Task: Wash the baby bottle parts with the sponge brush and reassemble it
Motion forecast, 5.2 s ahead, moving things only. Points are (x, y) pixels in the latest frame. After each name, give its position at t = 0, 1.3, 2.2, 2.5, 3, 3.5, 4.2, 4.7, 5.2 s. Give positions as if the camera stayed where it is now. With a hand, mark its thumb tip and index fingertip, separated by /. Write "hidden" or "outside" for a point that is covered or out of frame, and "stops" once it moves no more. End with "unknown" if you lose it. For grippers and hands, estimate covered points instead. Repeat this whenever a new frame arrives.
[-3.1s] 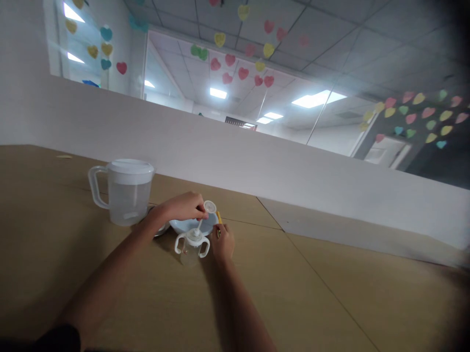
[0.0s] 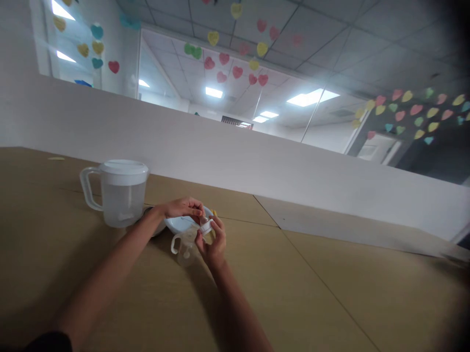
white screw collar ring: (206, 227) (196, 228) (193, 232) stops
left hand: (205, 216)/(202, 219) (192, 246)/(186, 219) unknown
right hand: (199, 233)/(211, 221) (196, 227)/(200, 226) (194, 238)/(195, 230) (196, 239)/(196, 235) (181, 250)/(178, 241) unknown

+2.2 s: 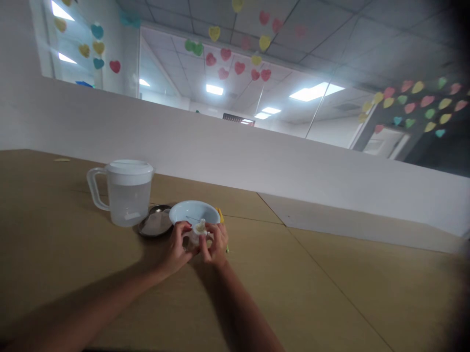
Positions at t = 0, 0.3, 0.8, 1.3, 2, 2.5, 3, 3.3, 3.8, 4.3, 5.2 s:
clear dome bottle cap: (162, 218) (162, 218) (162, 218) (162, 218) (162, 218) (162, 218) (165, 217) (166, 219) (195, 224) (201, 224) (201, 225)
right hand: (202, 236)/(203, 229) (204, 238)/(204, 234) (189, 249)/(186, 240) unknown

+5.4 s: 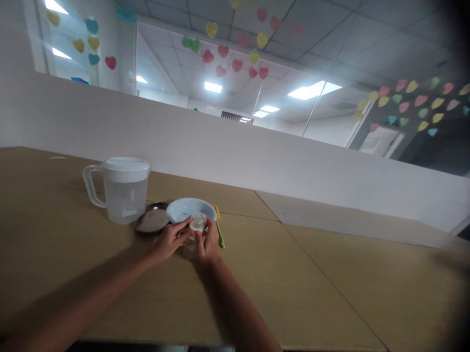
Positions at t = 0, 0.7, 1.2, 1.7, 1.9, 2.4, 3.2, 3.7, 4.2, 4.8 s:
clear dome bottle cap: (198, 221) (199, 221) (198, 221) (198, 221) (198, 221) (199, 222) (200, 220) (219, 214) hidden hidden
left hand: (193, 231)/(195, 218) (193, 232)/(194, 218) (193, 233)/(194, 218) (193, 237)/(193, 218) (194, 241)/(192, 215) (196, 243)/(194, 225) stops
right hand: (198, 233)/(202, 217) (197, 233)/(203, 216) (196, 234)/(202, 216) (197, 233)/(204, 215) (200, 232)/(205, 214) (195, 227)/(201, 213) (197, 225)/(203, 211) (213, 220)/(228, 213) (205, 218)/(209, 211) (205, 221)/(205, 218)

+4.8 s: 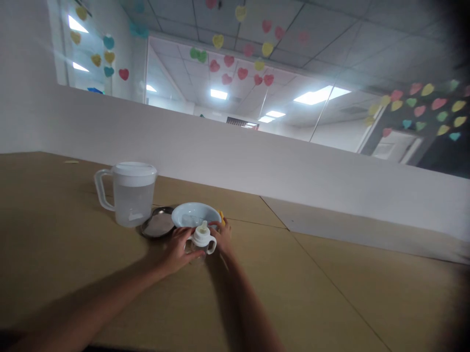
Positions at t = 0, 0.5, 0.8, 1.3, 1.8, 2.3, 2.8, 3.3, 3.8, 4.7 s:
white screw collar ring: (202, 234) (202, 233) (202, 233) (202, 232) (208, 226) (225, 215) (236, 213) (226, 213) (227, 213) (211, 223)
clear silicone nipple: (204, 226) (204, 226) (204, 226) (205, 225) (213, 220) (234, 213) (244, 214) (234, 214) (236, 214) hidden
bottle straw with round disc: hidden hidden hidden hidden (203, 233) (212, 224) (224, 217) (214, 220) (216, 220) hidden
right hand: (209, 226)/(209, 224) (193, 236)/(200, 227) (204, 239)/(208, 215) (204, 232)/(205, 219) (207, 231)/(206, 222) (230, 219)/(224, 213) (239, 215)/(236, 212) (228, 217)/(229, 214) (229, 217)/(230, 213) (208, 227)/(213, 221)

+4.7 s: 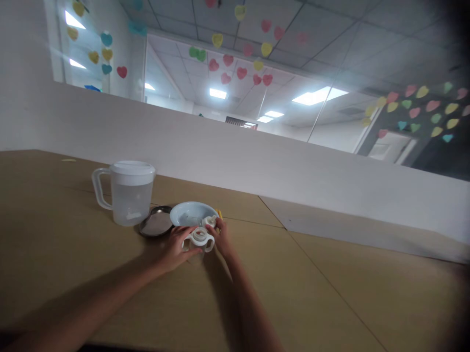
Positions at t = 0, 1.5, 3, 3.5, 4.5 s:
white screw collar ring: (209, 222) (195, 221) (178, 214) (184, 223) (187, 227)
clear silicone nipple: hidden hidden (218, 217) (208, 224) hidden
left hand: (200, 247)/(199, 228) (188, 235)/(197, 223) (180, 220)/(179, 207) (184, 223)/(183, 223) (185, 224)/(188, 225)
right hand: (206, 226)/(211, 221) (192, 235)/(190, 226) (217, 222)/(218, 212) (212, 224)/(210, 220) (210, 229)/(204, 228)

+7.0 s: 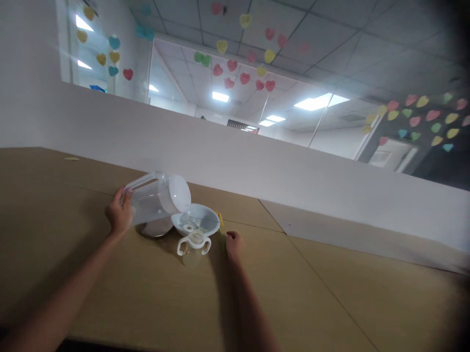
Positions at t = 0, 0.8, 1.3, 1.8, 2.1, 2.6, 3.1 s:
translucent pitcher with white lid: (158, 198) (157, 199) (160, 201) (162, 203) (164, 205) stops

